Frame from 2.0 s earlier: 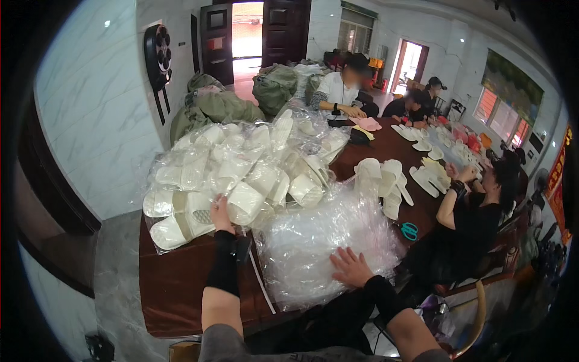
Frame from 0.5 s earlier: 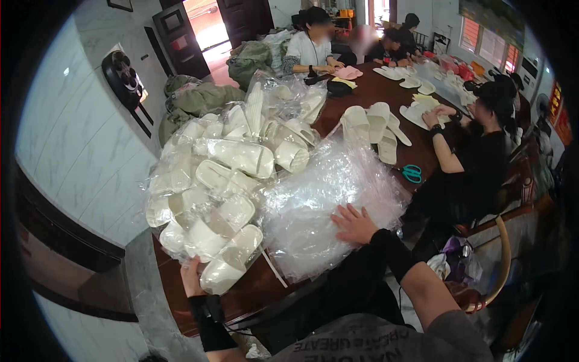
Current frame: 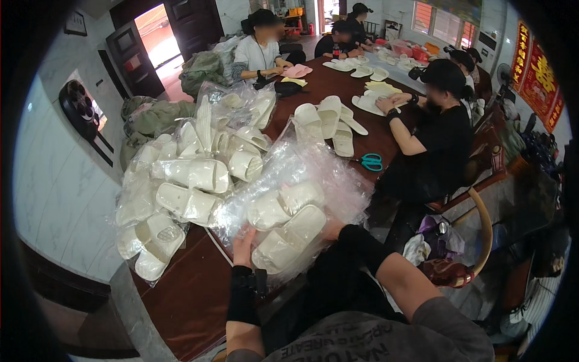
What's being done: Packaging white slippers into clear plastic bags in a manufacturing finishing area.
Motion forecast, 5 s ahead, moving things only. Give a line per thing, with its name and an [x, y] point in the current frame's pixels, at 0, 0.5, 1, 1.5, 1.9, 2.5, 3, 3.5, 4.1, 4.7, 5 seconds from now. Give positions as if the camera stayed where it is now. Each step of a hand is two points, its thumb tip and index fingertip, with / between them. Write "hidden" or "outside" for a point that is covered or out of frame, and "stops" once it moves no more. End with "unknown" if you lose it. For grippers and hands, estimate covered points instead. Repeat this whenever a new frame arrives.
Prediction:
pair of white slippers: [286, 224] [294, 225] [295, 228] [288, 227] [296, 226] [300, 218] [312, 205] [335, 186] [352, 169] [338, 165] [302, 168]
left hand: [250, 230]/[252, 225] [248, 233]/[246, 227] [250, 233]/[248, 226] [239, 234]/[244, 225] [243, 234]/[248, 224] [242, 234]/[244, 225] [242, 237]/[238, 228] [262, 244]/[242, 232] [223, 253]/[209, 251] [264, 250]/[250, 231] [276, 247]/[254, 231]
right hand: [309, 236]/[303, 220] [341, 208]/[339, 202] [324, 188]/[331, 193] [333, 163]/[329, 164] [319, 207]/[320, 204] [320, 194]/[319, 189] [334, 191]/[334, 178] [360, 169]/[365, 159] [376, 177]/[379, 178] [369, 173]/[376, 171] [345, 192]/[359, 179]

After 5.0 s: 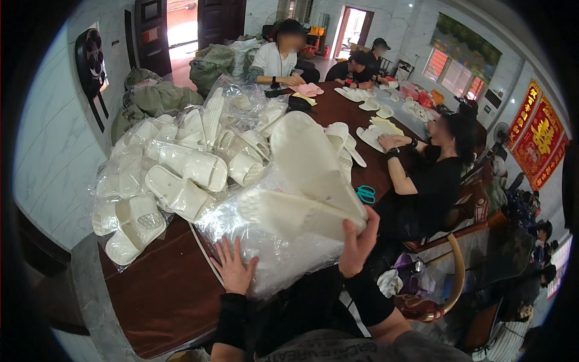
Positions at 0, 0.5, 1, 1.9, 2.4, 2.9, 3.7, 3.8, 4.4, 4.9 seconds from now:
pair of white slippers: [308, 186] [329, 209] [343, 132] [352, 153] stops
clear plastic bag: [271, 235] [275, 226] [274, 225] [299, 88] [278, 222] [276, 228] [275, 226] [272, 226] [283, 221] [277, 223]
left hand: [256, 259]/[237, 239] [253, 262]/[232, 243] [249, 268]/[227, 249] [256, 259]/[235, 239] [259, 254]/[239, 235] [195, 258]/[193, 245] [251, 267]/[242, 246] [249, 264]/[240, 244] [258, 252]/[247, 234] [195, 228]/[186, 226]
right hand: [348, 217]/[360, 207] [354, 206]/[364, 202] [361, 147]/[365, 146] [365, 60]/[359, 65] [323, 154]/[322, 160] [309, 173]/[307, 179] [305, 214]/[304, 196] [320, 205]/[324, 190] [334, 202]/[339, 182] [312, 246]/[305, 226]

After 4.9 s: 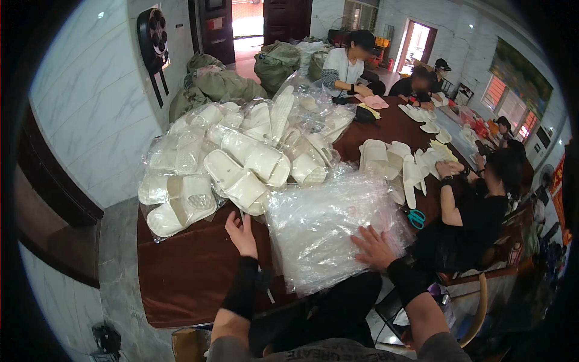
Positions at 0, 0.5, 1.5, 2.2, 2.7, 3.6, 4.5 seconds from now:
pair of white slippers: [246, 168] [243, 161] [335, 224] [329, 227] [328, 230] [344, 224] [338, 230]
clear plastic bag: [244, 167] [243, 156] [338, 222] [335, 227] [334, 227] [337, 228] [338, 231]
left hand: [247, 219]/[238, 214] [226, 183]/[219, 173] [310, 261]/[304, 238] [309, 262]/[297, 238] [308, 258]/[296, 237] [306, 259]/[299, 242] [294, 255]/[292, 236]
right hand: [357, 258]/[354, 238] [353, 257]/[350, 236] [362, 252]/[361, 236] [372, 218]/[376, 216] [369, 220]/[373, 210] [377, 220]/[373, 210] [373, 224]/[370, 214]

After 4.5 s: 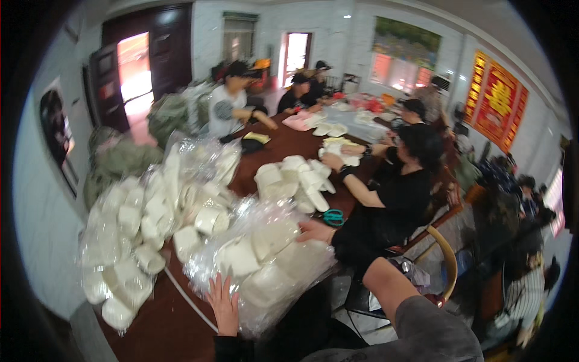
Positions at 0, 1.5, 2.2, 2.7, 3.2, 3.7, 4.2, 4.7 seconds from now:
pair of white slippers: [271, 258] [305, 173] [297, 177] stops
pair of white slippers: [118, 291] [118, 291] [118, 291] [139, 298] [174, 330] [227, 272] [258, 279] [262, 280]
clear plastic bag: [119, 291] [119, 291] [119, 291] [140, 295] [174, 327] [228, 261] [263, 270] [269, 271]
left hand: [236, 297]/[227, 281] [250, 286]/[235, 272] [184, 279]/[170, 273] [135, 312]/[135, 312] [161, 348]/[160, 344] [184, 298]/[180, 285] [226, 296]/[212, 286] [222, 297]/[211, 288]
right hand: [296, 241]/[291, 232] [340, 182]/[339, 175] [286, 271]/[278, 252] unknown

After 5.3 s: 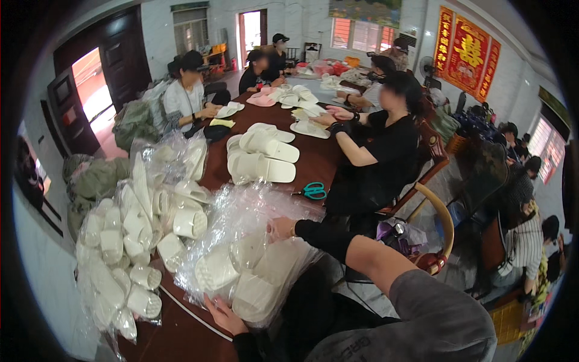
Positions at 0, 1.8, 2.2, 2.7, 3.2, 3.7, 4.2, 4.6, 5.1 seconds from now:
pair of white slippers: [249, 274] [256, 271] [259, 260] [296, 228] [257, 172] [288, 192] [271, 151] stops
pair of white slippers: [105, 290] [105, 290] [105, 290] [105, 290] [105, 290] [105, 290] [105, 290] [104, 290] [129, 288]
clear plastic bag: [103, 293] [103, 293] [103, 293] [103, 293] [103, 293] [103, 293] [103, 293] [102, 296] [122, 286]
left hand: [217, 301]/[205, 295] [221, 305]/[209, 297] [215, 305]/[205, 295] [226, 292]/[209, 279] unknown
right hand: [269, 244]/[270, 233] [282, 257]/[263, 232] [285, 240]/[267, 216] [309, 213]/[295, 195] [289, 177]/[289, 154] [301, 175]/[297, 165] [262, 262]/[242, 245] unknown

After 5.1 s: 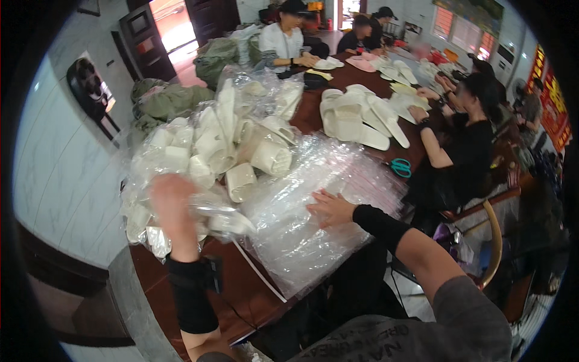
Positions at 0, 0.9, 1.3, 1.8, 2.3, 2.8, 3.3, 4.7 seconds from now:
pair of white slippers: [194, 208] [321, 202] [325, 208] [327, 201] [310, 227] [311, 230] [306, 241] [312, 241]
clear plastic bag: [188, 204] [320, 209] [330, 207] [337, 201] [328, 214] [327, 218] [324, 223] [323, 231]
left hand: [193, 203]/[199, 192] [296, 248]/[278, 230] [291, 254]/[284, 236] [293, 254]/[293, 249] [258, 263]/[266, 262] [281, 269]/[282, 257] [279, 265]/[281, 255] [276, 270]/[268, 254]
right hand: [323, 226]/[310, 206] [359, 173]/[357, 178] [376, 144]/[379, 139] [361, 129]/[361, 131] [375, 194]/[365, 206] [343, 216]/[345, 201] [340, 227]/[337, 208] [350, 229]/[345, 215]

